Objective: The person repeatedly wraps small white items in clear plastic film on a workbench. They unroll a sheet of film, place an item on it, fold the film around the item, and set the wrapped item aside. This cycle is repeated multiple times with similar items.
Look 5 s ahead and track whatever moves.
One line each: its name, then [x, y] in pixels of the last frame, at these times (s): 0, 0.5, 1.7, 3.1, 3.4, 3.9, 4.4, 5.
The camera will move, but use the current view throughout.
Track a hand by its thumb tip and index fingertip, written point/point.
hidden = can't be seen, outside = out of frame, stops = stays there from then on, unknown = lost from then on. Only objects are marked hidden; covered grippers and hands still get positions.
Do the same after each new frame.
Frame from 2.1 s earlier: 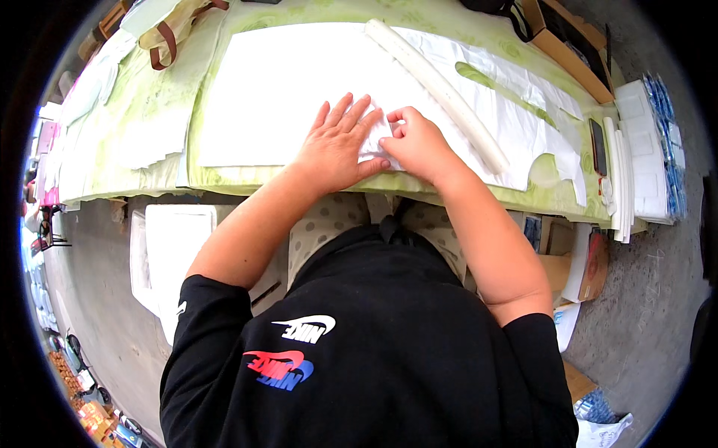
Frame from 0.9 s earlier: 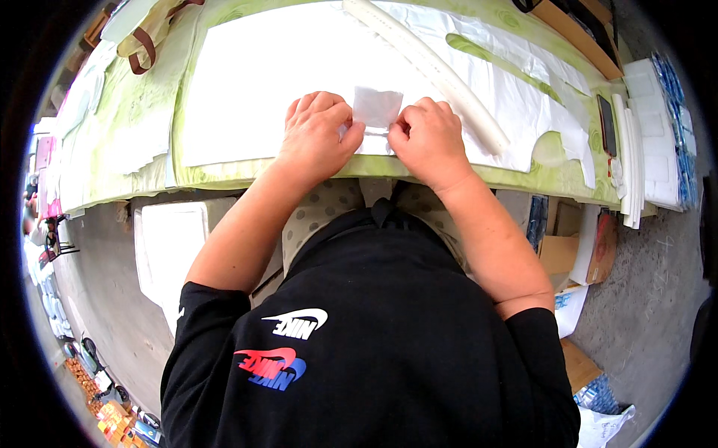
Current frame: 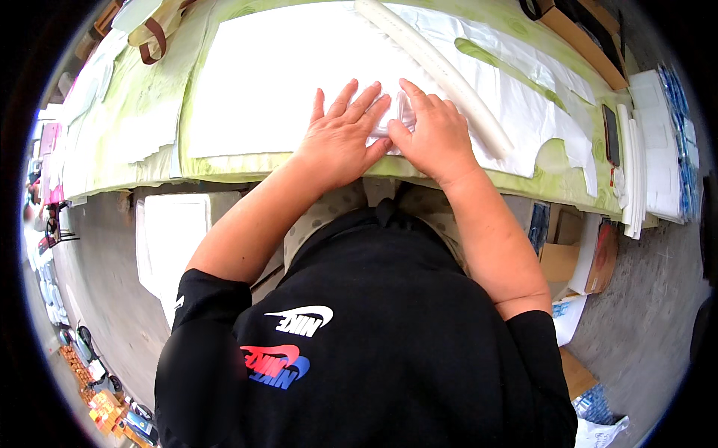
small folded white plastic packet: [388, 115] [371, 143] [361, 190] [357, 170] [345, 145] [342, 144] [360, 142] [367, 169]
left hand: [388, 139]/[382, 96] [355, 197]/[361, 189] [342, 168]/[368, 152] [344, 159]/[361, 149] [326, 132]/[345, 119] [321, 134]/[337, 119] [299, 147]/[292, 120] [356, 187]/[367, 176]
right hand: [398, 122]/[402, 88] [389, 149]/[386, 115] [375, 176]/[382, 164] [380, 164]/[390, 122] [352, 189]/[382, 116] [367, 165]/[377, 132] [386, 159]/[397, 142] [394, 137]/[401, 114]

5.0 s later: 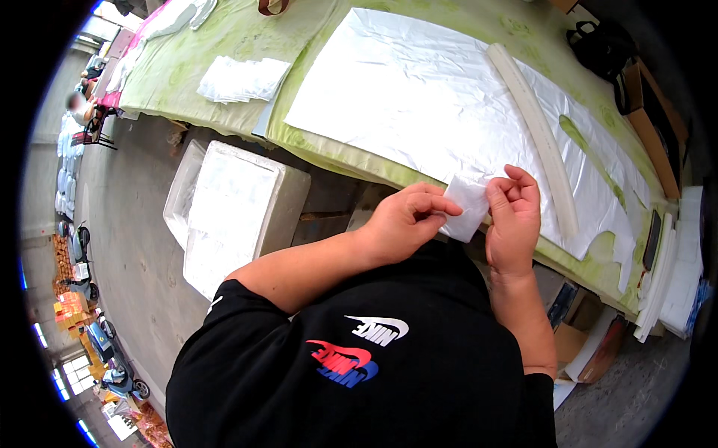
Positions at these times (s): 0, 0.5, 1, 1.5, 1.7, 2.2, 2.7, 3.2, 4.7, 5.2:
white plastic rolling tube: [543, 132] [543, 132] [543, 132] [536, 132] [541, 139] [537, 151] [547, 182] [555, 190] stops
small folded white plastic packet: [464, 207] [264, 75] stops
thin white plastic apron: [471, 114] [471, 114] [471, 114] [471, 114] [471, 114] [471, 114] [471, 114] [483, 135] [516, 172] [454, 125]
left hand: [440, 217]/[454, 212] [251, 81]/[257, 76] [279, 86]/[287, 71] [480, 247]/[522, 239] [560, 375]/[605, 384] [556, 223]/[575, 195] [545, 214]/[563, 194] [561, 224]/[560, 216] [604, 174]/[599, 160] [418, 77]/[419, 50]
right hand: [491, 187]/[503, 168] [496, 199]/[501, 190] [492, 202]/[496, 195] [548, 217]/[565, 200] [544, 222]/[564, 203] [505, 239]/[534, 211] [545, 247]/[564, 231] [542, 265]/[546, 257] [602, 214]/[625, 198] [611, 221]/[625, 216]

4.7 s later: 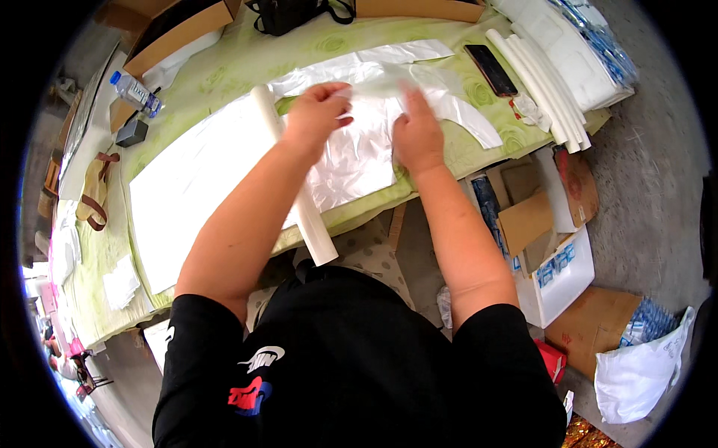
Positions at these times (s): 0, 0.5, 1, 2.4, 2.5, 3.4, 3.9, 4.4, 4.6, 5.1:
white plastic rolling tube: [294, 183] [294, 183] [274, 178] [235, 200] [235, 200] [235, 201] [225, 201] [204, 211] [199, 214] [182, 227]
thin white plastic apron: [323, 162] [269, 171] [270, 143] [290, 153] [285, 154] [290, 154] [245, 159] [239, 179] [219, 178] [189, 200]
left hand: [349, 95]/[345, 87] [188, 190]/[175, 173] [285, 193]/[275, 166] [246, 212]/[237, 186] [246, 212]/[237, 185] [244, 211]/[237, 186] [210, 206]/[205, 190] [192, 199]/[206, 182] [203, 226]/[218, 201] [199, 242]/[192, 219]
right hand: [403, 115]/[404, 80] [421, 109]/[434, 87] [305, 229]/[294, 212] [421, 70]/[429, 51] [366, 107]/[362, 81] [351, 106]/[348, 81] [239, 231]/[216, 205] [225, 263]/[217, 257] [217, 276]/[210, 272] [249, 279]/[247, 276]

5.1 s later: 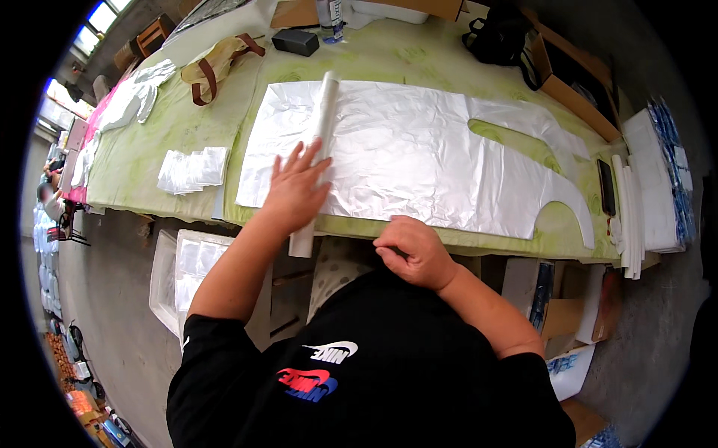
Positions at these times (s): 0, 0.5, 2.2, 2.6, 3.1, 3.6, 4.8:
white plastic rolling tube: [313, 161] [248, 153] [424, 163] [452, 146] [459, 152] stops
thin white plastic apron: [307, 140] [252, 138] [369, 161] [387, 208] [394, 238] [392, 196] [412, 226]
left hand: [325, 186]/[327, 160] [269, 156]/[240, 127] [380, 159]/[382, 145] [378, 225]/[386, 218] [379, 249]/[402, 240] [391, 210]/[389, 196] [386, 245]/[414, 206]
right hand: [381, 251]/[384, 248] [411, 256]/[412, 251] [470, 229]/[479, 202] [483, 199]/[491, 177] [404, 222]/[396, 215] [410, 210]/[410, 204] [425, 250]/[429, 230]

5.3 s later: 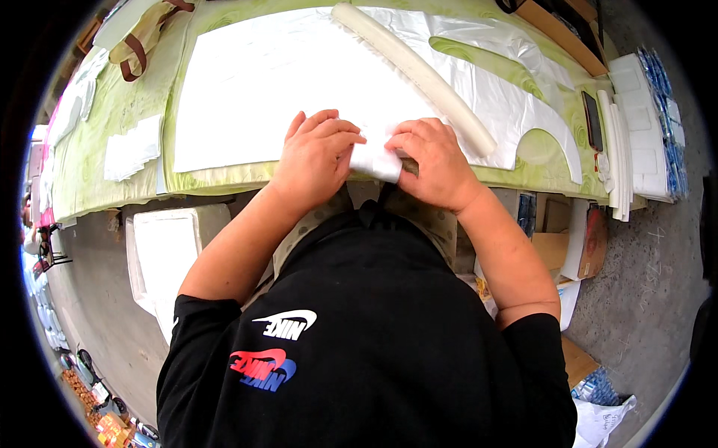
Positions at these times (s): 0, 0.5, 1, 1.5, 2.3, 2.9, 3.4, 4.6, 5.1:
thin white plastic apron: [375, 155] [375, 138] [379, 123] [389, 123] [354, 202] [316, 162] [324, 160] [157, 135] [149, 140]
left hand: [348, 152]/[356, 138] [353, 138]/[346, 132] [352, 127]/[346, 120] [385, 144]/[390, 102] [355, 184]/[367, 180] [301, 152]/[317, 137] [310, 149]/[318, 133] [177, 135]/[169, 114] [165, 131]/[156, 107]
right hand: [401, 164]/[392, 143] [393, 147]/[401, 140] [392, 136]/[398, 138] [398, 133]/[401, 105] [376, 188]/[380, 158] [341, 201]/[350, 144] [355, 167]/[363, 154] [363, 188]/[363, 177] [454, 139]/[465, 109]

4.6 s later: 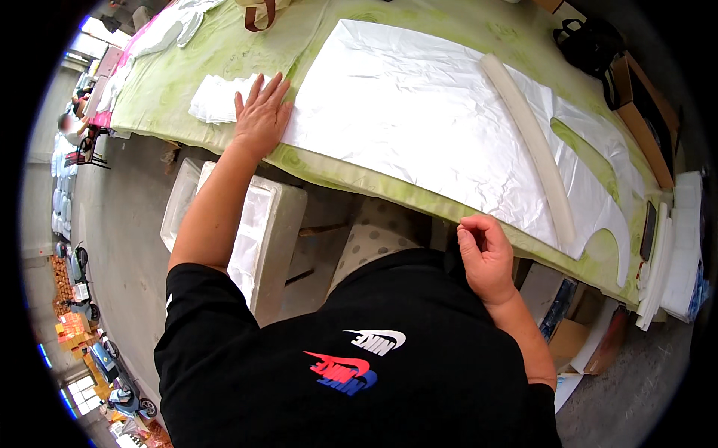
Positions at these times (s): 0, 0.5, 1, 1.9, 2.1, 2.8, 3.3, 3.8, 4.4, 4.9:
white plastic rolling tube: [541, 143] [533, 146] [528, 182] [515, 179] [515, 179] [515, 179] [515, 179] [515, 179] [509, 173] [480, 164]
thin white plastic apron: [469, 125] [469, 125] [469, 125] [468, 133] [468, 133] [517, 179] [497, 134] [451, 127] [484, 140] [471, 117]
left hand: [286, 104]/[284, 81] [277, 95]/[276, 67] [519, 228]/[538, 202] [567, 210]/[561, 205] [566, 218]/[560, 212] [583, 206]/[580, 176] [566, 113]/[554, 79] [436, 83]/[440, 67] [495, 148]/[506, 123] [491, 172]/[500, 154]
right hand: [459, 234]/[462, 224] [544, 218]/[563, 196] [500, 257]/[524, 234] [546, 278]/[555, 268] [542, 263]/[553, 249] [586, 206]/[611, 185] [599, 214]/[621, 209] [603, 213]/[615, 205] [496, 230]/[502, 214] [505, 167]/[508, 138]

